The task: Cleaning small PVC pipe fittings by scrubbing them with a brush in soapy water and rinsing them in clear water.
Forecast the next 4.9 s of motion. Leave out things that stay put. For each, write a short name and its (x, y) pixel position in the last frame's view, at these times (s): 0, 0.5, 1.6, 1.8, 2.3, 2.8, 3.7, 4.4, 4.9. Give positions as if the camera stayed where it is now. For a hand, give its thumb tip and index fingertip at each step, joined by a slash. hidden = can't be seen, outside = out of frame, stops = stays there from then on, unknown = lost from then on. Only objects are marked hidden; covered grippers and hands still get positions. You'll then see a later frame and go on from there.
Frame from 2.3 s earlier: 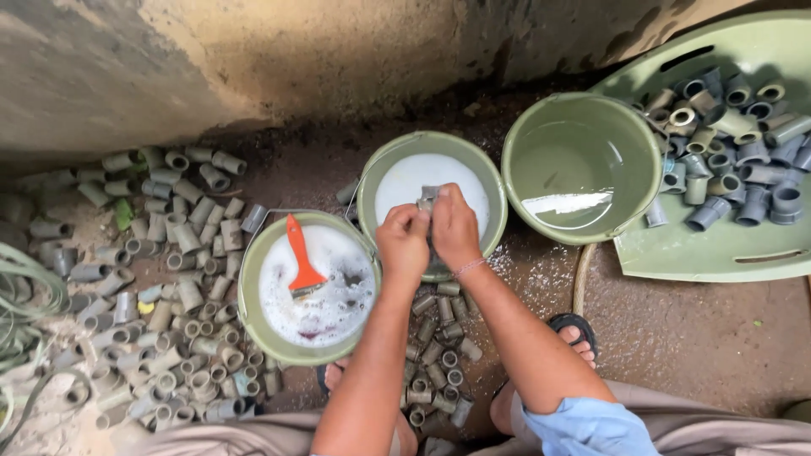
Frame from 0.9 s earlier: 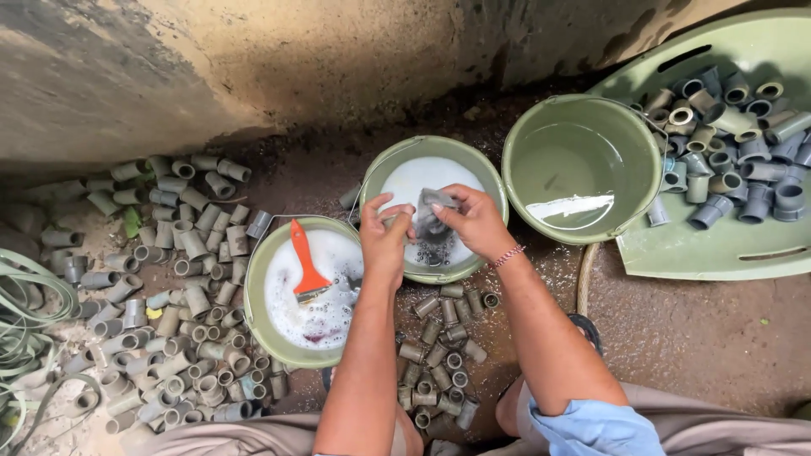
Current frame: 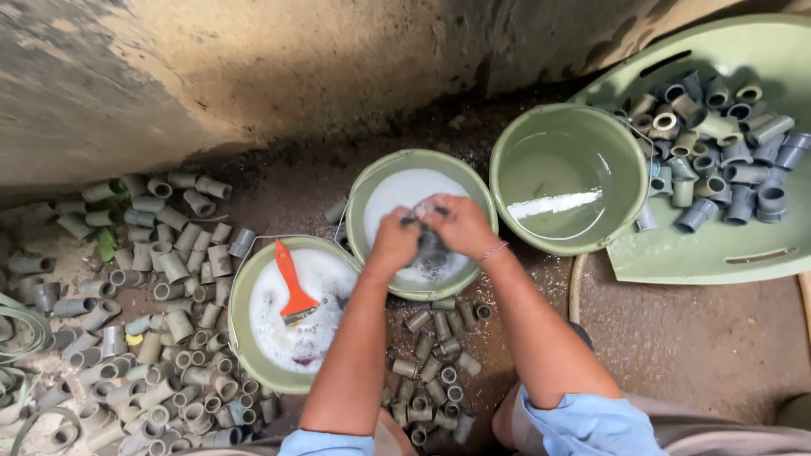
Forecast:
small gray-beige PVC pipe fitting: (408, 220) (397, 209) (347, 193) (381, 202) (390, 219) (394, 227) (398, 222) (397, 255) (399, 242)
dark gray scrubbing cloth: (430, 238) (438, 218) (414, 218) (429, 233) (409, 210) (426, 220) stops
left hand: (418, 225)/(418, 220) (428, 204)/(424, 203) (393, 179)/(389, 181) (420, 202)/(419, 198) (371, 193)/(371, 197) (375, 222)/(383, 215) (377, 215)/(377, 210) (388, 216)/(395, 218) (395, 225)/(386, 203)
right hand: (421, 217)/(418, 209) (429, 192)/(439, 189) (458, 235)/(440, 201) (427, 247)/(444, 147) (427, 222)/(418, 207) (425, 221)/(418, 214) (421, 230)/(411, 217) (420, 232)/(414, 221) (425, 231)/(419, 222)

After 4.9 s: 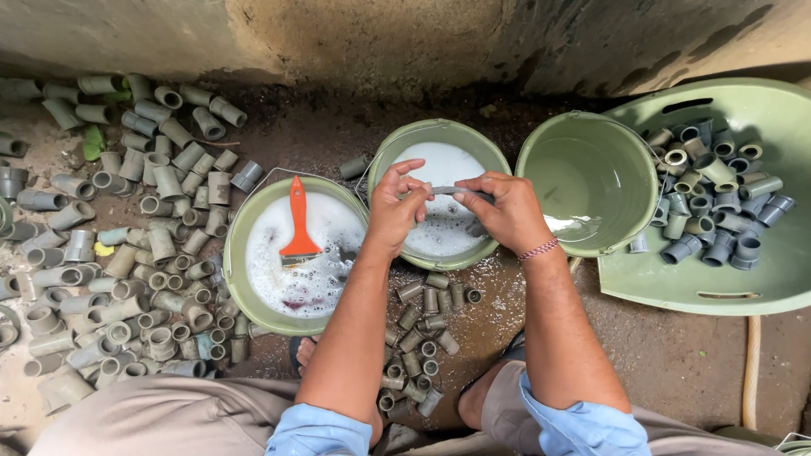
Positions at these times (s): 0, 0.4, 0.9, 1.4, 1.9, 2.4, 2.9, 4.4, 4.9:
small gray-beige PVC pipe fitting: (428, 203) (434, 191) (442, 197) (450, 191) (457, 185) (458, 187) (461, 196) (458, 188) (469, 186)
dark gray scrubbing cloth: (456, 193) (488, 186) (476, 196) (460, 201) (479, 220) (477, 224) (432, 192) (478, 200) (478, 212)
left hand: (426, 186)/(421, 163) (441, 209)/(421, 143) (439, 209)/(434, 144) (441, 204)/(457, 145) (449, 203)/(440, 180) (439, 191)/(436, 189) (384, 171)/(393, 174) (432, 177)/(432, 184) (433, 178)/(436, 188)
right hand: (457, 197)/(454, 186) (485, 190)/(484, 178) (467, 199)/(465, 190) (443, 205)/(452, 178) (475, 188)/(470, 170) (473, 188)/(469, 168) (460, 211)/(462, 187) (460, 200)/(458, 182) (464, 199)/(461, 178)

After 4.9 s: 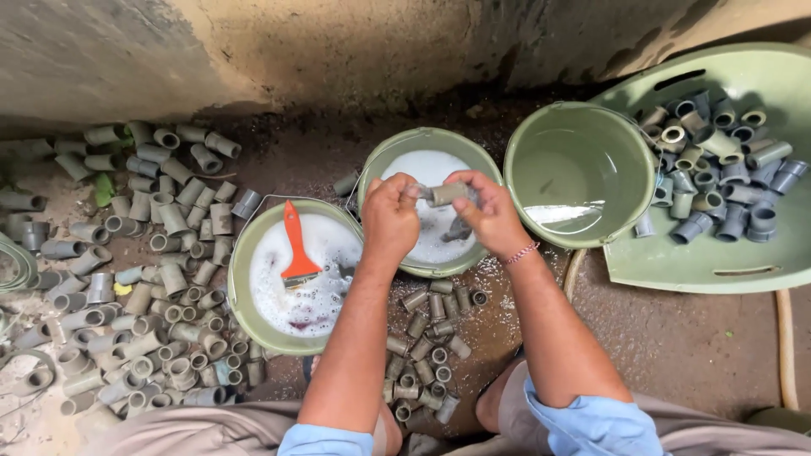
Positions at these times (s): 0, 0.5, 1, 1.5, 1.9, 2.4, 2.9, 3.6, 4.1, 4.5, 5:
small gray-beige PVC pipe fitting: (449, 193) (452, 191) (455, 184) (453, 184) (443, 196) (433, 191) (407, 199) (415, 196) (411, 195) (404, 195) (412, 194)
dark gray scrubbing cloth: (461, 217) (458, 221) (462, 222) (466, 215) (463, 221) (456, 197) (432, 200) (443, 192) (438, 190) (434, 200) (439, 191)
left hand: (413, 189)/(418, 197) (412, 189)/(417, 197) (417, 195)/(422, 203) (423, 200)/(428, 208) (407, 190)/(413, 197) (408, 185)/(410, 180) (408, 191)/(414, 187) (414, 188)/(420, 179) (408, 189)/(414, 180) (401, 189)/(406, 182) (411, 188)/(413, 181)
right hand: (445, 206)/(440, 185) (449, 197)/(445, 178) (458, 188)/(456, 170) (458, 186)/(456, 167) (443, 201)/(440, 182) (438, 197)/(436, 179) (438, 207)/(437, 202) (454, 186)/(449, 186) (451, 186)/(445, 187) (428, 210)/(432, 194) (439, 190)/(436, 193)

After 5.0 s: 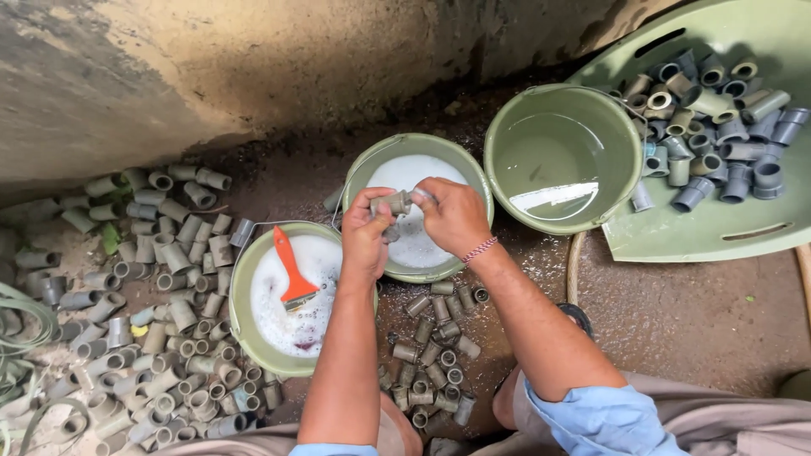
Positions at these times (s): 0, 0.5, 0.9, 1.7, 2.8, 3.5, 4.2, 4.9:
small gray-beige PVC pipe fitting: (392, 204) (391, 206) (392, 209) (394, 206) (392, 204) (424, 195) (457, 179) (461, 192)
dark gray scrubbing cloth: (417, 198) (416, 198) (412, 207) (412, 212) (409, 218) (391, 210) (375, 187) (404, 216)
left hand: (389, 199)/(391, 190) (389, 201)/(390, 194) (392, 202)/(395, 192) (385, 199)/(388, 193) (384, 199)/(388, 193) (407, 211)/(402, 213) (336, 192)/(327, 209) (402, 211)/(399, 216)
right hand: (416, 196)/(415, 200) (418, 195)/(415, 199) (418, 203)/(413, 207) (421, 202)/(417, 213) (422, 211)/(421, 223) (434, 200)/(431, 176) (466, 186)/(465, 162) (466, 190)/(439, 184)

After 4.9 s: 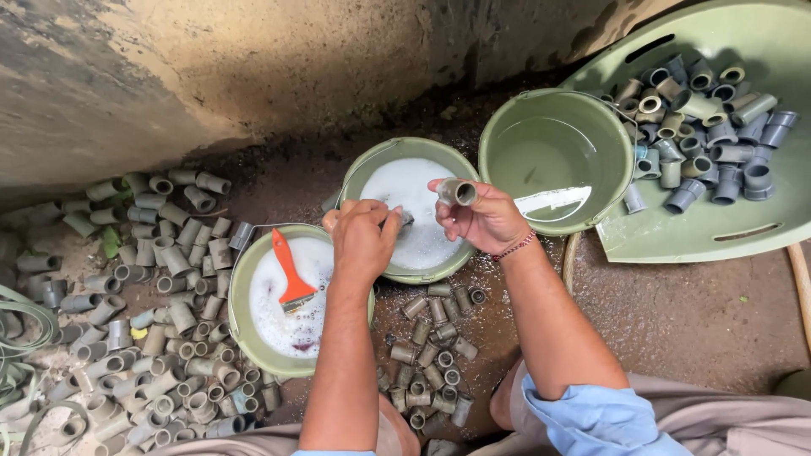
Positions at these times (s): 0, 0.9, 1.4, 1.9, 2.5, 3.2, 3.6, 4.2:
small gray-beige PVC pipe fitting: (456, 193) (465, 173) (530, 162) (537, 161) (536, 161) (541, 153) (533, 158) (533, 164)
left hand: (399, 212)/(396, 217) (474, 187)/(450, 158) (527, 178)/(535, 154) (531, 176)/(540, 153) (540, 179)/(538, 157) (535, 171)/(528, 161) (522, 175)/(532, 155) (521, 176)/(531, 162)
right hand: (461, 191)/(434, 185) (505, 146)/(512, 128) (603, 129)/(572, 152) (594, 119)/(574, 142) (600, 106)/(583, 128) (604, 107)/(570, 127) (592, 116)/(564, 138) (577, 118)/(584, 141)

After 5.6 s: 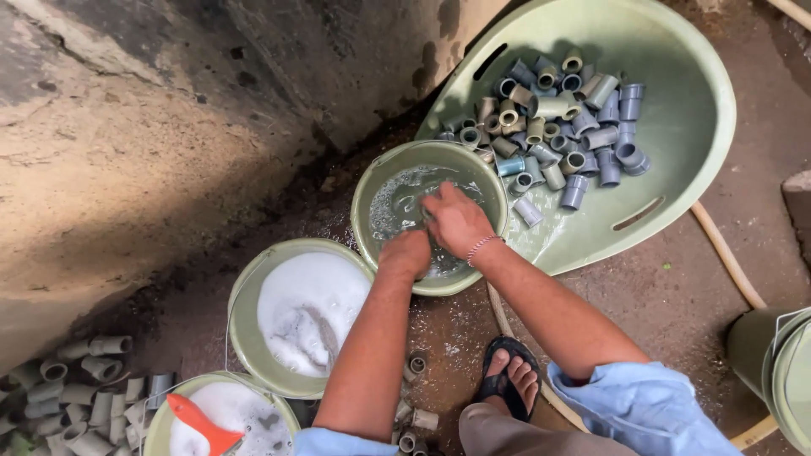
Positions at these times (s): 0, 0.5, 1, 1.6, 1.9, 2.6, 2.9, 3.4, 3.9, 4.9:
small gray-beige PVC pipe fitting: hidden (419, 213) (420, 221) (424, 228) hidden hidden hidden (434, 232) (439, 210) (478, 82)
left hand: (424, 250)/(427, 255) (433, 223)/(426, 216) (426, 237)/(423, 222) (436, 250)/(419, 215) (428, 241)/(422, 212) (434, 250)/(424, 246) (419, 249)/(397, 208) (410, 248)/(392, 204) (407, 248)/(392, 207) (408, 249)/(395, 211)
right hand: (431, 227)/(429, 214) (444, 213)/(434, 184) (432, 185)/(428, 188) (425, 258)/(408, 204) (439, 238)/(438, 241) (434, 219)/(429, 206) (425, 221)/(426, 192) (425, 246)/(430, 224) (424, 220)/(435, 196) (419, 231)/(418, 185)

